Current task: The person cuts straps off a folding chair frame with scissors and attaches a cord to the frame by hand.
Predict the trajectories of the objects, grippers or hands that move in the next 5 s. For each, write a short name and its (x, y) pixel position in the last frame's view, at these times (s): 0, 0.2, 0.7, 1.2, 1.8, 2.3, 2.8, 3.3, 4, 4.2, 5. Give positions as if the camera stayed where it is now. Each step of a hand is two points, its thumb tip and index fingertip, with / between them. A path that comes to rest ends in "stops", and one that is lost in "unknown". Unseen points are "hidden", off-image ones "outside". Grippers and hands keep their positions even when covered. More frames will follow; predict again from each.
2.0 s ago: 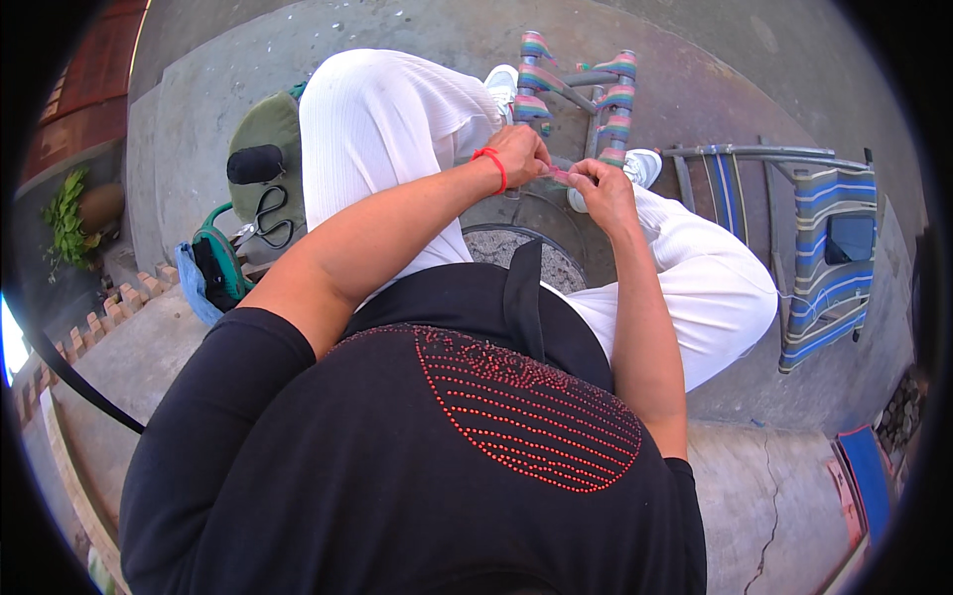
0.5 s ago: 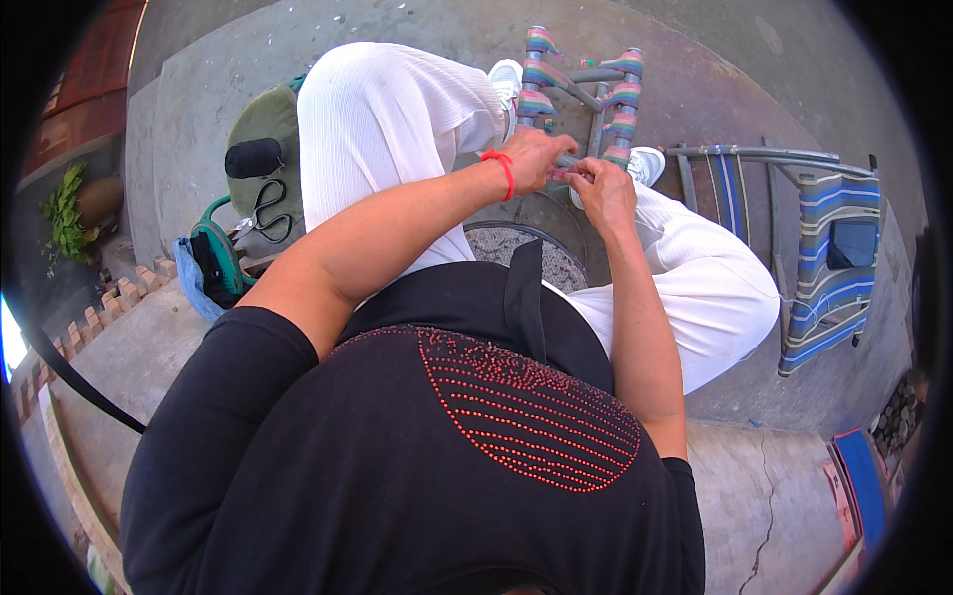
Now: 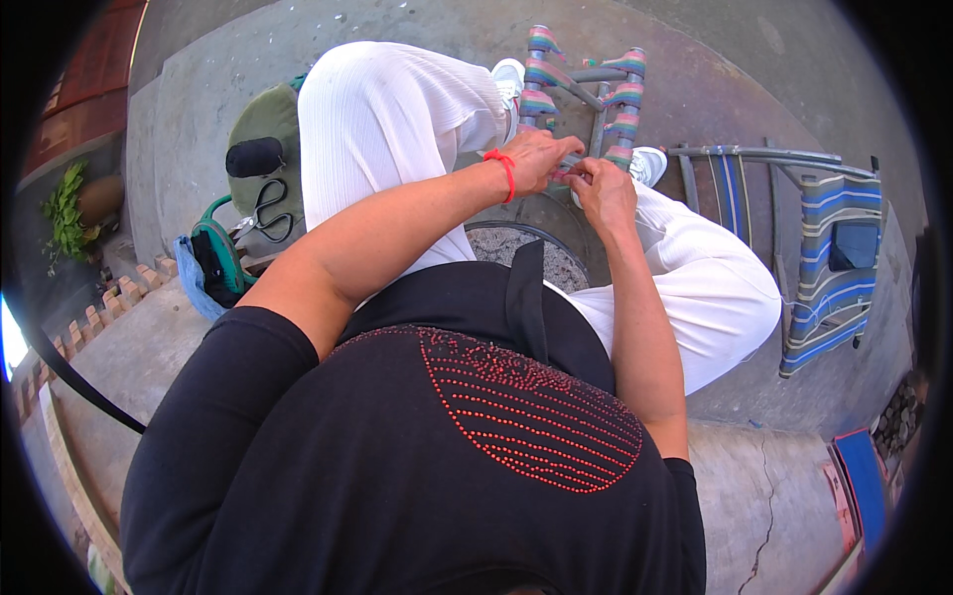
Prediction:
left hand: (559, 173)/(578, 149) (559, 174)/(578, 148) (539, 167)/(549, 164) (556, 174)/(551, 168) (547, 164)/(551, 161) (546, 163)/(552, 161) (544, 162)/(553, 161) (547, 164)/(553, 163) stops

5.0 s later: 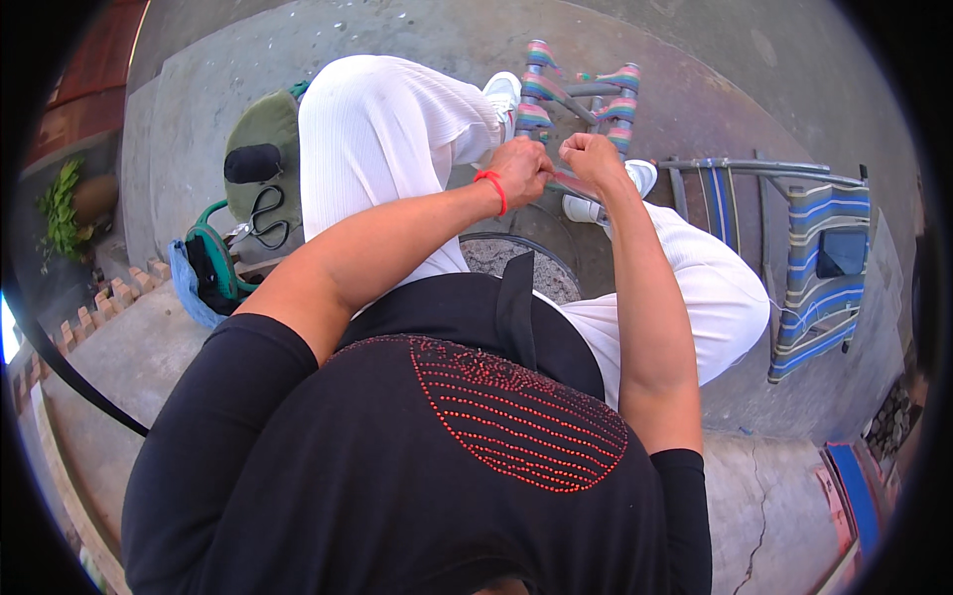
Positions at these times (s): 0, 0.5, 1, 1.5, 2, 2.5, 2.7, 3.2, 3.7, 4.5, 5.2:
thin white cord: (558, 167) (668, 132) (705, 185) (734, 236) (575, 176) (576, 176) (576, 175) (574, 176) (567, 182) (565, 183) (679, 176)
right hand: (557, 152)/(560, 157) (808, 104)/(809, 97) unknown

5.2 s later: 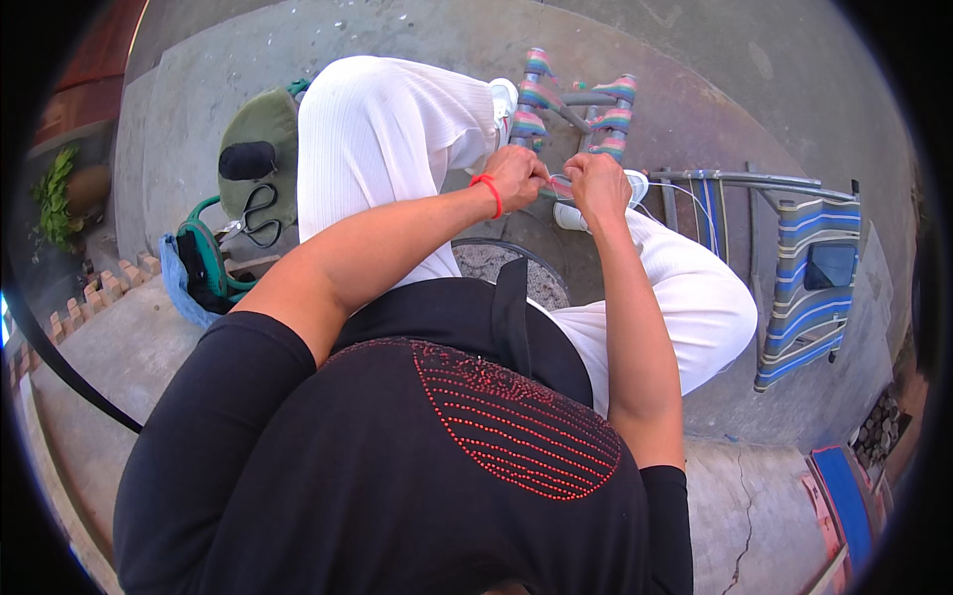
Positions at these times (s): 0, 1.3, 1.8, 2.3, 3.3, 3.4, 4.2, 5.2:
thin white cord: (673, 189) hidden hidden (747, 279) (570, 191) (570, 192) (557, 181) (671, 127)

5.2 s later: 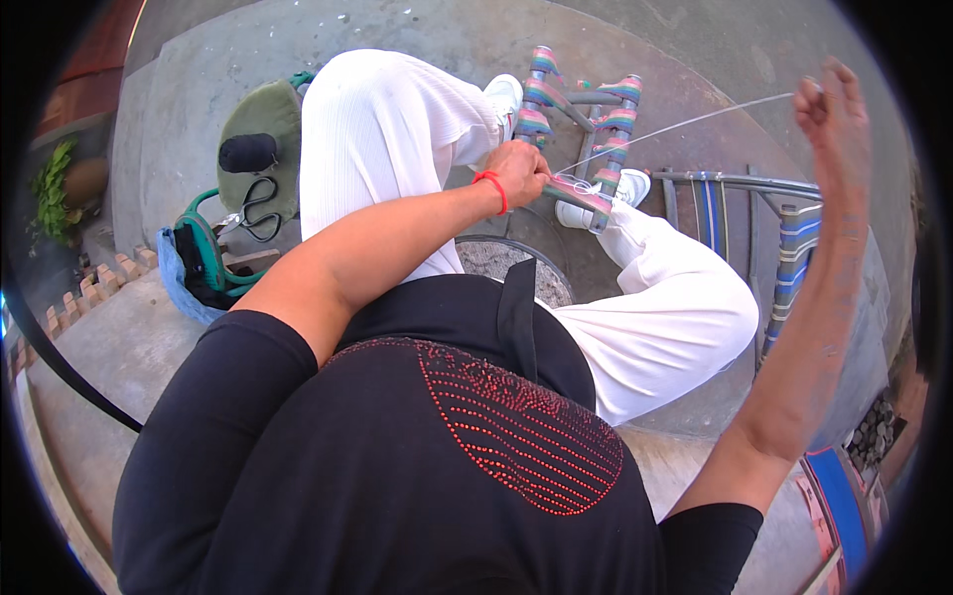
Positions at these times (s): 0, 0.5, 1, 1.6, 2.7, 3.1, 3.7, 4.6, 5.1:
thin white cord: (673, 126) hidden hidden (560, 176) (569, 187) stops

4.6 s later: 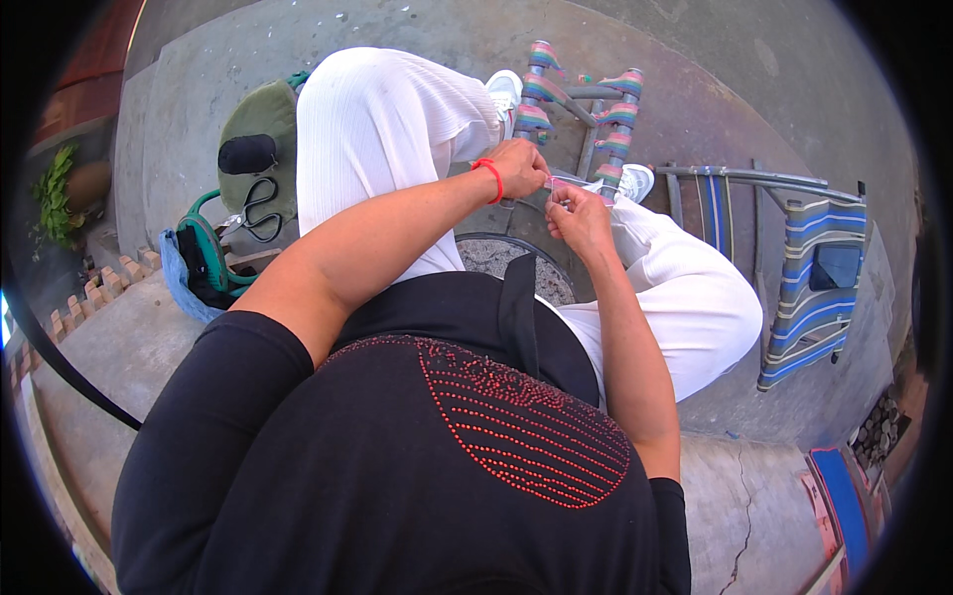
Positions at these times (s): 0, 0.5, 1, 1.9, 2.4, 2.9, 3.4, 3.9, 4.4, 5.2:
right hand: (548, 205)/(550, 207) (547, 205)/(548, 207) (548, 203)/(550, 206) (549, 205)/(548, 208) (549, 203)/(550, 206) (551, 206)/(549, 208) (559, 206)/(558, 206) (571, 176)/(564, 171) (568, 173)/(562, 165) (563, 161)/(560, 158)

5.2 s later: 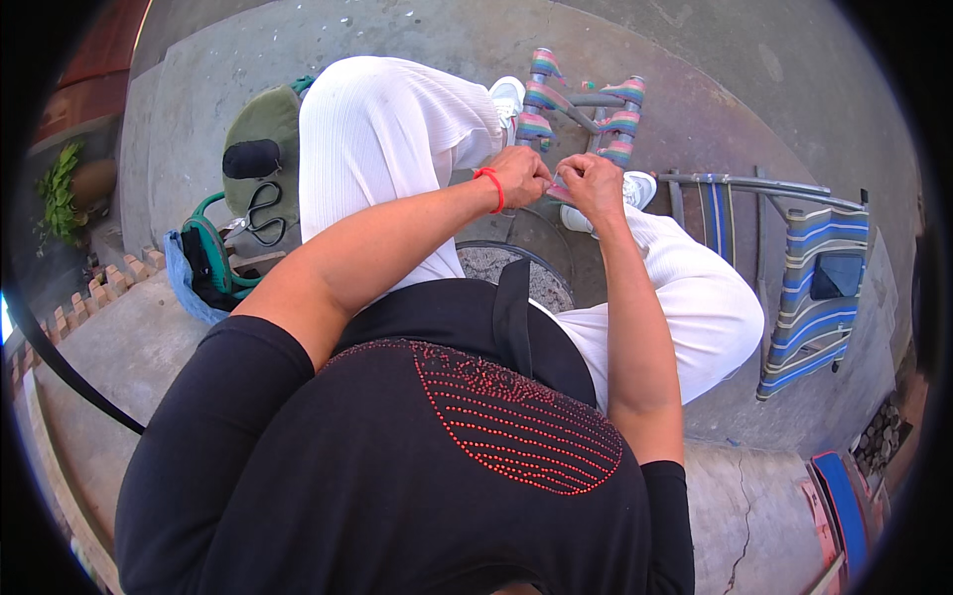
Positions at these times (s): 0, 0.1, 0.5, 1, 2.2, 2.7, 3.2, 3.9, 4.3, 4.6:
small folding stool frame with pastel striped straps: (579, 123) (580, 124) (578, 123) (577, 127) (615, 154) (603, 131) (602, 126) (597, 121) stops
thin white cord: (557, 180) (557, 180) (548, 180) (528, 209) hidden hidden (524, 148) (549, 145) (551, 140) (557, 146)
pink webbing strap: (558, 190) (559, 191) (555, 189) (542, 184) (558, 130) (554, 127) (545, 122) (539, 123) stops
left hand: (544, 183)/(549, 181) (543, 184)/(549, 181) (543, 182)/(545, 177) (536, 229)/(527, 233) (535, 95)/(545, 87) (525, 84)/(528, 61) (503, 136)/(507, 140) (540, 108)/(542, 106) stops
right hand: (564, 170)/(562, 166) (566, 169)/(562, 165) (557, 186)/(558, 182) (559, 183)/(561, 185) (569, 130)/(565, 131) (562, 110)/(559, 112) (544, 100)/(541, 101) (546, 104)/(545, 105) (546, 106)/(545, 106) (569, 111)/(565, 111)

